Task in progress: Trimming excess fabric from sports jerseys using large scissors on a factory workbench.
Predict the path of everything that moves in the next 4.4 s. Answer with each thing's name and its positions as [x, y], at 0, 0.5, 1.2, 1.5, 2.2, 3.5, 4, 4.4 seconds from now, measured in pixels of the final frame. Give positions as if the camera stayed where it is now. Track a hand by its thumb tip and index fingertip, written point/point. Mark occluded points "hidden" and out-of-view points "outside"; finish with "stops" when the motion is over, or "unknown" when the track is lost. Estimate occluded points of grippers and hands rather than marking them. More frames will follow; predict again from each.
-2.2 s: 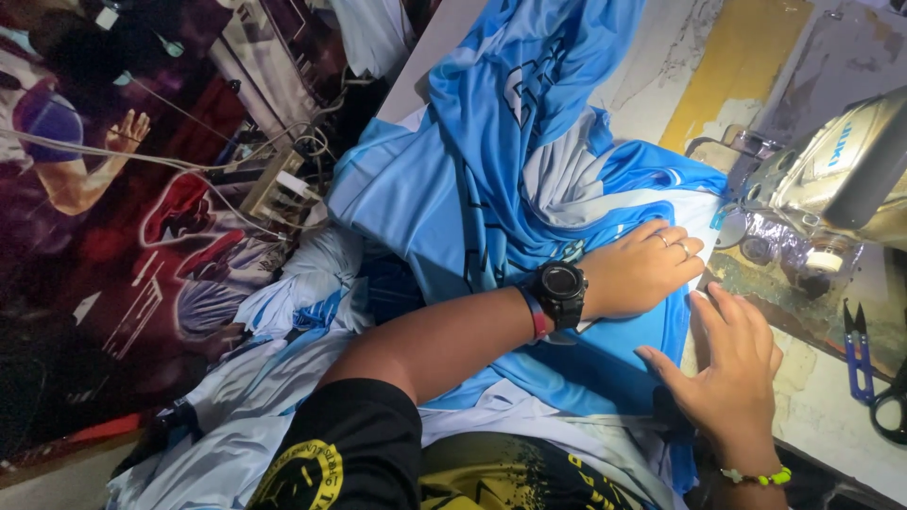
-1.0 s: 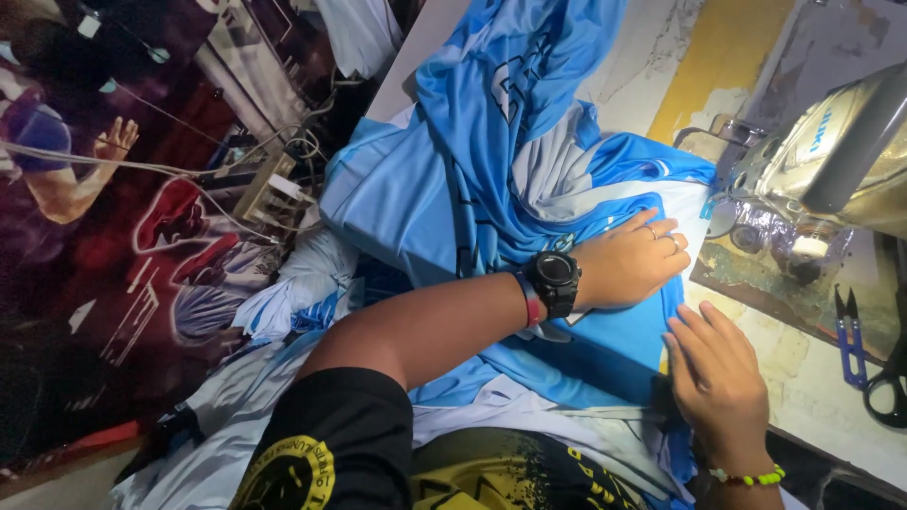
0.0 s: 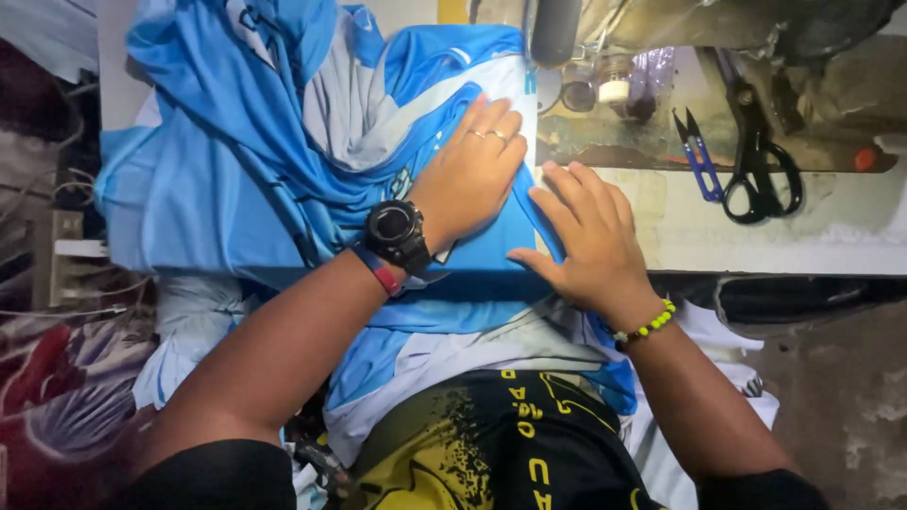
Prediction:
left hand: [525, 156]/[519, 146] [508, 158]/[510, 163] [512, 151]/[520, 155] [517, 161]/[524, 158] [525, 178]/[528, 161] [522, 181]/[521, 170] stops
right hand: [511, 250]/[536, 192] [516, 267]/[526, 203] [519, 266]/[532, 208] stops

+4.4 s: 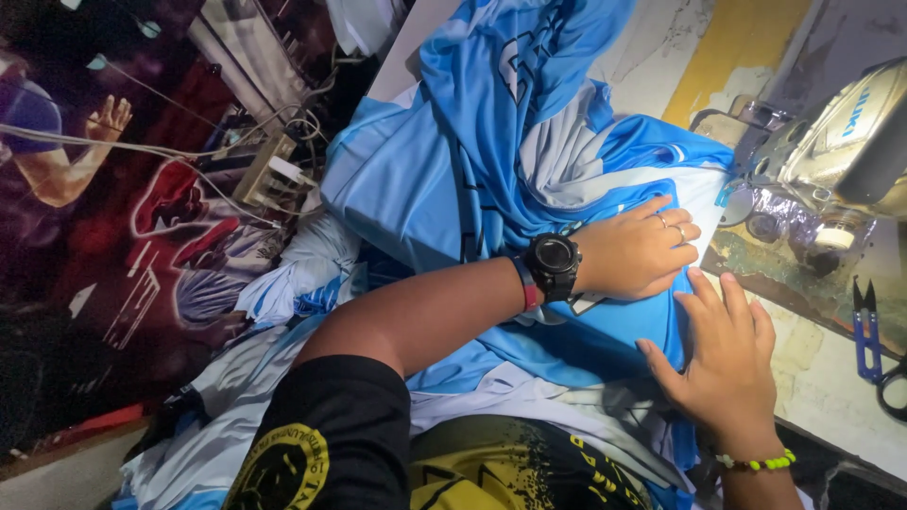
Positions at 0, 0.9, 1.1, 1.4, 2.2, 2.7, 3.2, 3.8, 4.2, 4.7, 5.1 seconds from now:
blue and white sports jersey: [516, 180] [516, 180] [516, 180] [516, 181] [515, 179] [521, 174] [525, 171] [521, 169] [521, 173] [533, 175] [543, 172]
left hand: [679, 270]/[678, 262] [679, 271]/[681, 262] [679, 271]/[681, 262] [681, 272]/[680, 263] [680, 273]/[680, 263] [677, 274]/[683, 263] [676, 275]/[700, 256] [693, 246]/[705, 241] [695, 269]/[715, 237] [696, 295]/[707, 231] [698, 291]/[715, 234]
right hand: [644, 347]/[679, 303] [644, 347]/[679, 302] [644, 348]/[678, 302] [644, 348]/[679, 302] [645, 347]/[681, 301] [647, 349]/[683, 302] [647, 339]/[684, 296] [664, 296]/[698, 252] [681, 304]/[704, 274] [712, 285]/[715, 280] [731, 288]/[726, 288]

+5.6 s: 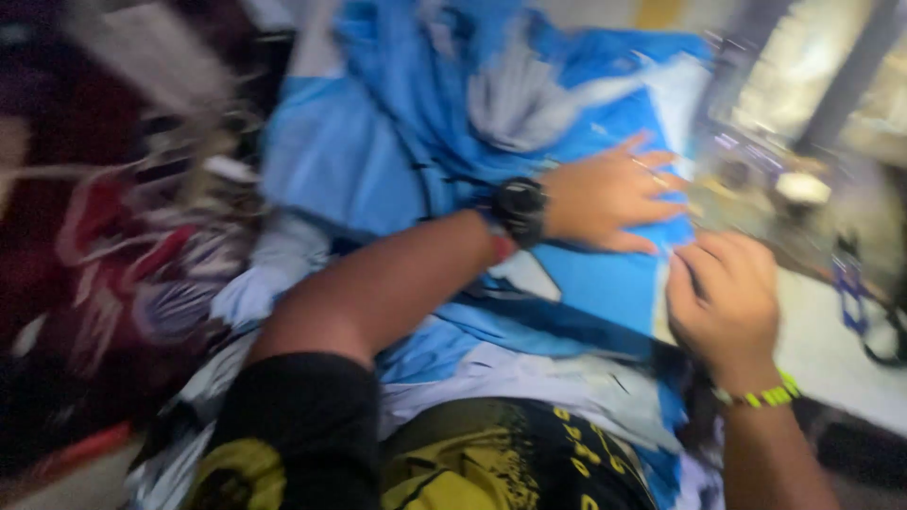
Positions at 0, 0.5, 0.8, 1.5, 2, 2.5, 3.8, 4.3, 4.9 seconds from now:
blue and white sports jersey: [475, 156] [467, 150] [467, 149] [476, 149] [481, 147] [487, 140] [480, 122] [494, 121] [410, 159]
left hand: [655, 254]/[682, 211] [656, 256]/[676, 210] [657, 256]/[679, 210] [657, 256]/[682, 213] [659, 255]/[670, 205] [652, 250]/[647, 208] [680, 179]/[707, 102] [683, 189]/[702, 81] [556, 204]/[542, 98]
right hand: [676, 253]/[675, 254] [669, 248]/[668, 251] [675, 252]/[672, 257] [687, 256]/[683, 255] [669, 260]/[676, 235] [666, 245]/[678, 232] outside unknown

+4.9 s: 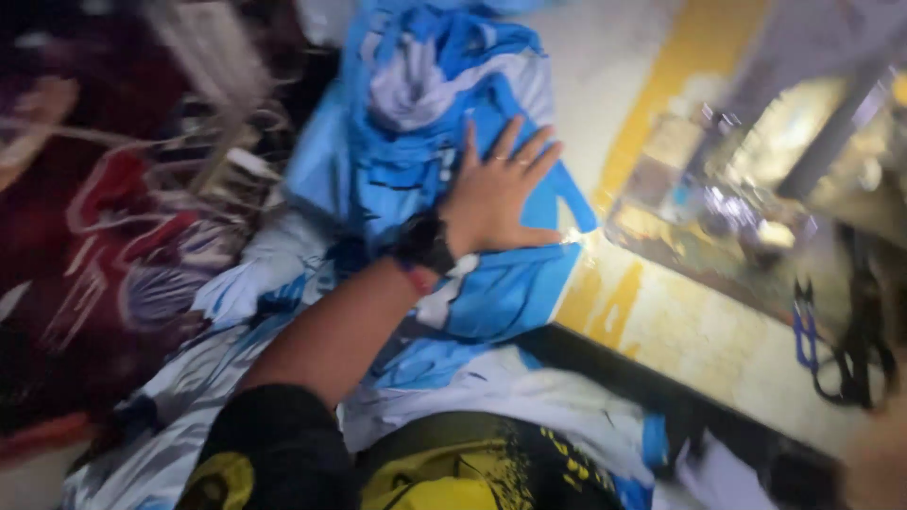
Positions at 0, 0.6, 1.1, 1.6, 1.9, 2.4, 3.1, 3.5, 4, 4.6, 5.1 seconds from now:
blue and white sports jersey: [432, 170] [418, 180] [404, 182] [396, 181] [393, 179] [393, 177] [398, 173] [400, 174] [400, 157] [406, 182] [393, 184]
large black scissors: [859, 333] [871, 380] [570, 358] [544, 323] [540, 318] [537, 320] [538, 297] [534, 297] [637, 397] [652, 376] [593, 384]
left hand: [561, 225]/[558, 131] [544, 232]/[562, 167] [522, 254]/[539, 185] [522, 260]/[528, 176] [523, 260]/[528, 176] [523, 260]/[528, 177] [523, 263]/[528, 166] [523, 264]/[527, 166] [487, 307]/[511, 239] [534, 286]/[527, 277] [504, 289]/[520, 278]
right hand: [791, 365]/[760, 361] [856, 429]/[837, 422] [577, 434]/[588, 436] [523, 377]/[544, 381] [519, 370]/[537, 374] [514, 369]/[535, 377] [514, 350]/[530, 354] [515, 343]/[532, 353] [644, 392]/[653, 379] [615, 436]/[628, 437] [583, 445]/[605, 445]

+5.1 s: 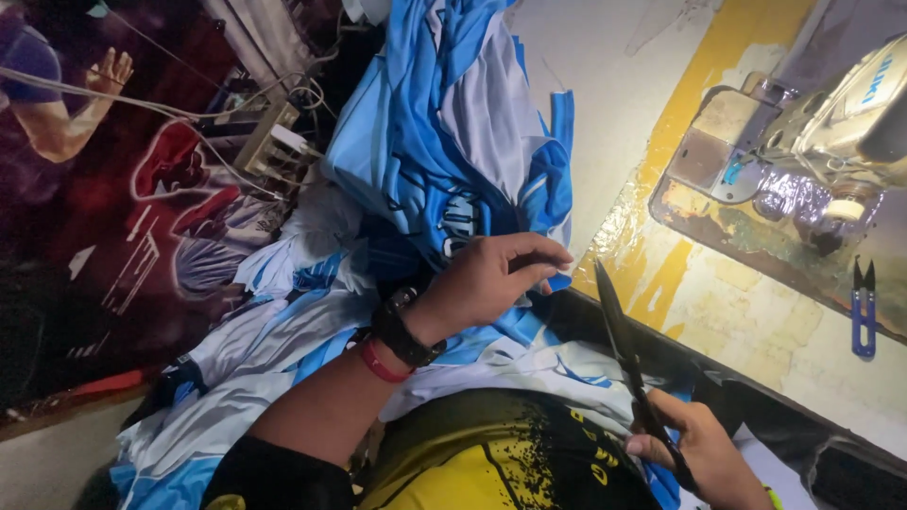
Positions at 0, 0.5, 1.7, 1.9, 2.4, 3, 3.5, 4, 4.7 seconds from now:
blue and white sports jersey: [446, 163] [462, 182] [441, 173] [450, 164] [441, 154] [438, 145] [436, 157] [429, 174] [432, 151]
large black scissors: [633, 375] [603, 370] [590, 278] [593, 274] [670, 335] [651, 331] [627, 336] [605, 357] [612, 351]
left hand: [553, 271]/[570, 261] [542, 285]/[575, 233] [520, 178]/[514, 170] [472, 207]/[470, 181] [561, 213]/[556, 175] [555, 202]/[551, 176] [532, 201]/[538, 171] [544, 254]/[543, 181] [558, 264]/[546, 171]
right hand: [622, 436]/[644, 438] [609, 443]/[637, 442] [576, 314]/[603, 336] [574, 317]/[595, 339] [641, 369]/[655, 397] [624, 368]/[644, 397] [606, 383]/[636, 405] [587, 409]/[610, 423] [596, 403]/[601, 407]

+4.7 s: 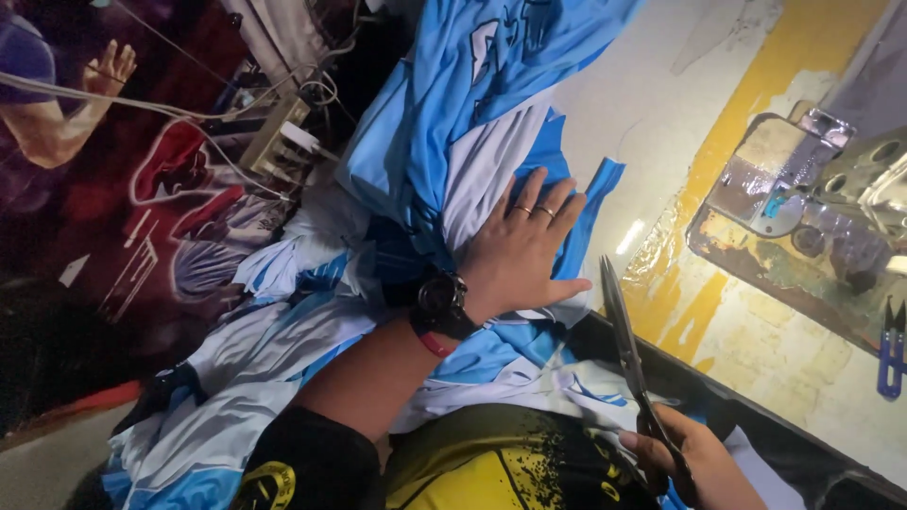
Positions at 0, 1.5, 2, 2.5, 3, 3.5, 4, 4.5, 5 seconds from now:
blue and white sports jersey: [461, 163] [458, 188] [453, 193] [453, 191] [450, 189] [465, 152] [476, 150] [486, 164] [486, 164]
large black scissors: [635, 375] [620, 362] [609, 344] [608, 327] [606, 316] [651, 355] [679, 371] [682, 376] [662, 380]
left hand: [588, 288]/[582, 193] [587, 301]/[579, 204] [586, 299]/[578, 202] [583, 298]/[571, 210] [582, 299]/[571, 209] [592, 203]/[582, 170] [580, 183]/[581, 166] [589, 206]/[592, 194] [605, 196]/[618, 190]
right hand: [618, 430]/[622, 432] [607, 421]/[619, 429] [605, 416]/[631, 425] [599, 390]/[623, 401] [598, 383]/[622, 394] [631, 411]/[644, 423] [651, 421]/[668, 441] [656, 425]/[670, 444] [640, 427]/[658, 441]

